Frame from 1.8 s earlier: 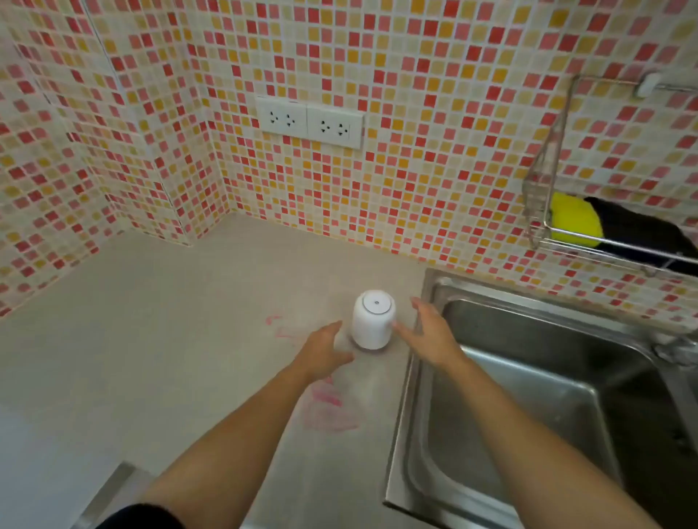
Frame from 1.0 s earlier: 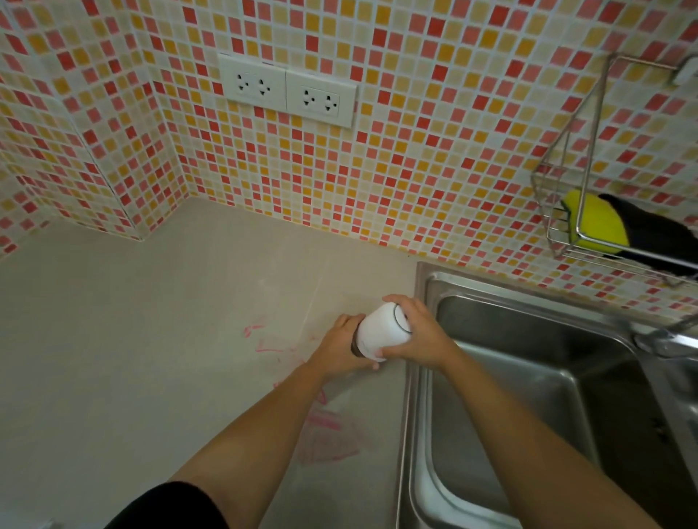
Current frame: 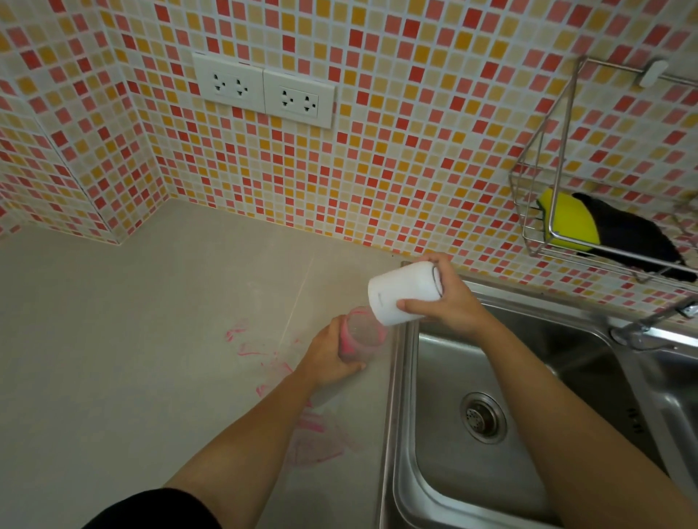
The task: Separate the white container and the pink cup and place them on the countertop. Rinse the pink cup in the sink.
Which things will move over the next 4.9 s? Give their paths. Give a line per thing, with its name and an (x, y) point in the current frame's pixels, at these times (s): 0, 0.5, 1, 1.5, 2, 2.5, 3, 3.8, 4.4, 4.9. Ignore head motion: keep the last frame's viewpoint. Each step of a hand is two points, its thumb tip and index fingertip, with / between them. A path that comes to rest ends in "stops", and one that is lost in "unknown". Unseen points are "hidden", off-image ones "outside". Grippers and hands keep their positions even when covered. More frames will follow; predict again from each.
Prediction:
white cylindrical container: (404, 292) (406, 294) (354, 317) stops
translucent pink cup: (361, 334) (335, 328) (294, 315) (360, 300) (539, 375) (567, 373) (602, 352) (630, 344) (626, 346) (628, 356)
pink and white toothbrush: hidden (405, 260) (355, 315) stops
left hand: (366, 363)/(350, 316) (346, 360)/(324, 322) (311, 352)/(288, 303) (388, 344)/(363, 282) (522, 397)/(540, 343) (539, 372)/(578, 354) (625, 387)/(593, 335) (653, 372)/(621, 334) (638, 373)/(619, 329) (639, 378)/(623, 340)
right hand: (400, 305)/(417, 263) (391, 309)/(413, 299) (331, 343)/(365, 310) (440, 361)/(459, 337) (644, 459)/(670, 437) (656, 465)/(673, 439) (660, 407)/(685, 385) (631, 400)/(656, 378) (627, 406)/(651, 383) (653, 393)/(663, 378)

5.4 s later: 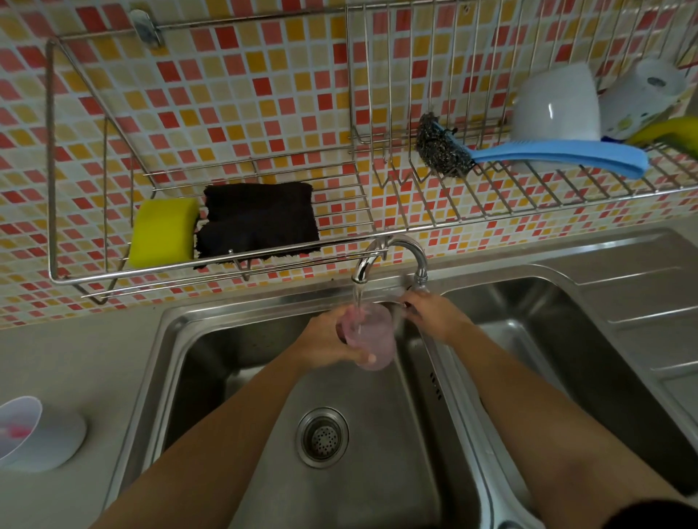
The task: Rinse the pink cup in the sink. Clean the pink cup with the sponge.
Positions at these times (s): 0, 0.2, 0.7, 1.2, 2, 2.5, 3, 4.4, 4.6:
translucent pink cup: (368, 334) (372, 331) (345, 364) (310, 408) (203, 404) (129, 426) (189, 392) (224, 388) (230, 382)
yellow and green sponge: (164, 232) (164, 232) (164, 232) (164, 232) (164, 232) (125, 214) (180, 404) (260, 413) (269, 383)
left hand: (374, 359)/(370, 315) (376, 356)/(368, 311) (357, 399)/(340, 353) (289, 409)/(313, 367) (224, 439)/(199, 377) (146, 471)/(137, 384) (215, 440)/(183, 361) (232, 406)/(186, 351) (252, 401)/(196, 349)
right hand: (405, 312)/(400, 299) (428, 292)/(425, 290) (425, 376)/(439, 347) (439, 389)/(442, 352) (189, 226)/(199, 217) (100, 222)/(148, 167) (203, 435)/(149, 355) (266, 449)/(236, 416) (296, 404)/(249, 395)

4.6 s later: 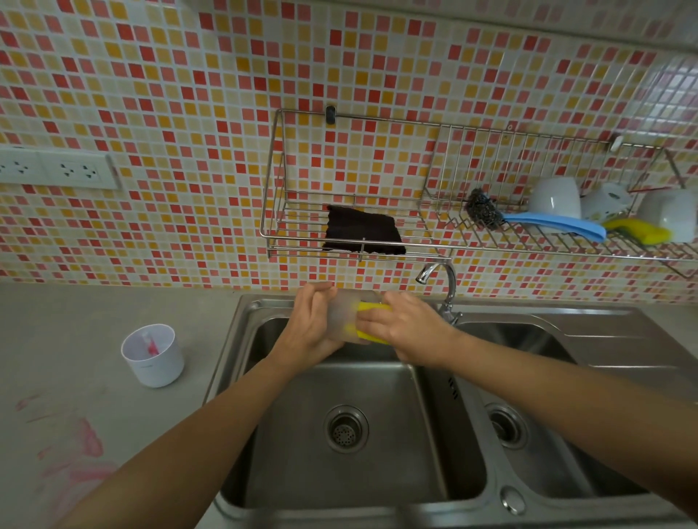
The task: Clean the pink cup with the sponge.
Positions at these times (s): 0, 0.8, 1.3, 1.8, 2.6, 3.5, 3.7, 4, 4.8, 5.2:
translucent pink cup: (350, 315) (356, 318) (350, 322) (350, 328) (361, 336) (367, 352) (370, 338) (367, 322) (359, 322) (316, 311)
yellow and green sponge: (371, 323) (355, 331) (378, 319) (365, 350) (376, 341) (389, 339) (381, 357) (366, 340) (390, 324) (359, 209)
left hand: (357, 333)/(338, 289) (364, 329)/(340, 291) (354, 348)/(352, 281) (348, 351)/(335, 298) (380, 365)/(362, 307) (381, 381)/(372, 314) (384, 370)/(360, 316) (382, 352)/(349, 303) (369, 349)/(347, 305) (342, 342)/(317, 297)
right hand: (385, 340)/(358, 328) (378, 365)/(364, 343) (385, 336)/(364, 336) (391, 351)/(350, 339) (397, 347)/(372, 341) (411, 358)/(385, 357) (405, 360)/(379, 358) (396, 351)/(375, 353) (392, 340)/(377, 321) (360, 193)/(347, 159)

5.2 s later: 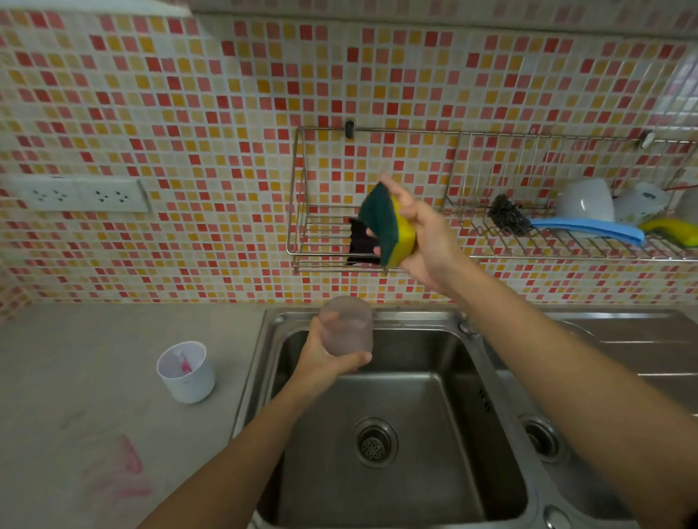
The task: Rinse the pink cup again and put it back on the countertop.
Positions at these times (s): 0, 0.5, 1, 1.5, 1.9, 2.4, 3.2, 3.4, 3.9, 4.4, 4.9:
translucent pink cup: (346, 327) (306, 344) (376, 346) (446, 355) (441, 340) (445, 326) (441, 347) (444, 343) (440, 345) (442, 340) (446, 337)
yellow and green sponge: (387, 226) (322, 233) (332, 239) stops
left hand: (374, 359)/(345, 313) (323, 381)/(307, 320) (395, 383)/(373, 322) (471, 382)/(439, 338) (460, 366)/(430, 327) (463, 345)/(431, 312) (451, 358)/(434, 328) (451, 353)/(438, 318) (450, 356)/(435, 326) (449, 351)/(432, 320) (454, 352)/(438, 319)
right hand: (388, 210)/(374, 177) (310, 236)/(311, 211) (382, 197)/(377, 182) (518, 286)/(518, 265) (470, 331)/(489, 307) (454, 359)/(450, 330) (486, 405)/(494, 372) (486, 405)/(495, 371) (487, 405)/(495, 373) (485, 387)/(492, 376) (457, 347)/(451, 337)

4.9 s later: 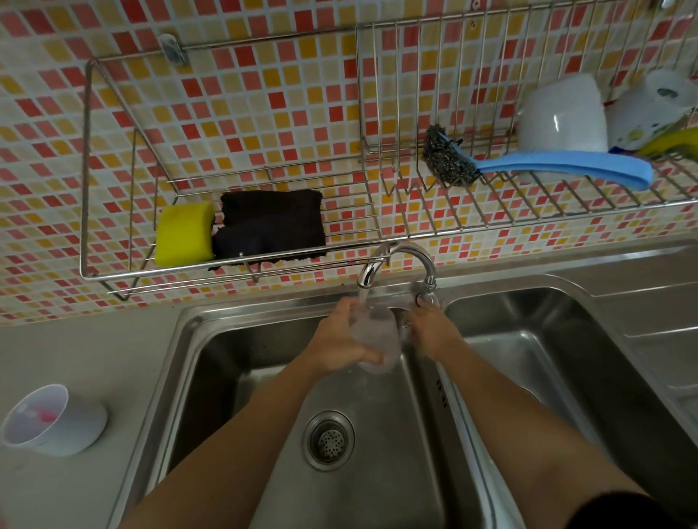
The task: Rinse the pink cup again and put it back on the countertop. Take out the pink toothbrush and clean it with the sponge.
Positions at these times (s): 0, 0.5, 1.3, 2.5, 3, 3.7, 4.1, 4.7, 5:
translucent pink cup: (375, 338) (359, 369) (297, 365) outside outside stops
pink and white toothbrush: (43, 414) (43, 414) (43, 414) (43, 414) (43, 414) (37, 421) (16, 421) (44, 397) (78, 410)
chrome faucet handle: (420, 308) (435, 307) stops
left hand: (385, 359)/(368, 310) (367, 397)/(355, 343) (285, 414)/(319, 393) outside (4, 426)/outside (24, 407)/(45, 395) (16, 399)/(7, 407) (20, 363)/(35, 377) (67, 375)/(55, 402)
right hand: (409, 330)/(404, 316) (427, 349)/(443, 323) (431, 405)/(448, 371) (113, 447)/(136, 406) (90, 458)/(139, 406) (28, 464)/(78, 401) (34, 464)/(78, 401) (71, 364)/(96, 347) (118, 226)/(179, 185)

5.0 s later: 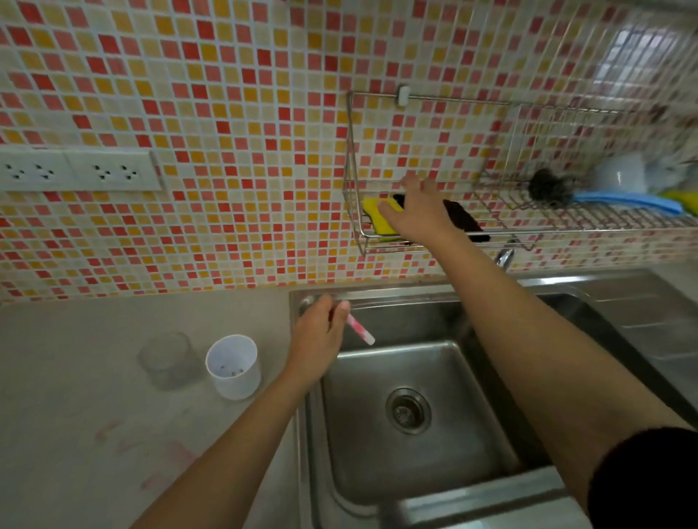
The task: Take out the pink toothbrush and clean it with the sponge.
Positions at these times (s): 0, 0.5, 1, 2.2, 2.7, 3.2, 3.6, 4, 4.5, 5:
pink and white toothbrush: (358, 326) (367, 324) (462, 314) (463, 319) (466, 326) (467, 329) (471, 333) (463, 328) (459, 320) (452, 316)
yellow and green sponge: (381, 215) (410, 180) (493, 303) (481, 300) (483, 309) (485, 313) (481, 320) (491, 319) (494, 311) (492, 320)
left hand: (346, 302)/(347, 319) (338, 306)/(352, 323) (440, 310)/(455, 325) (446, 317)/(468, 331) (458, 330)/(444, 343) (462, 330)/(447, 337) (476, 332)/(459, 337) (450, 342)/(450, 337) (454, 324)/(441, 331) (449, 320)/(432, 331)
right hand: (376, 204)/(405, 183) (416, 196)/(423, 159) (475, 320)/(484, 277) (480, 322)/(480, 283) (484, 329)/(479, 293) (480, 331)/(478, 296) (492, 330)/(492, 295) (490, 332)/(503, 299) (492, 323)/(507, 290) (488, 336)/(501, 305)

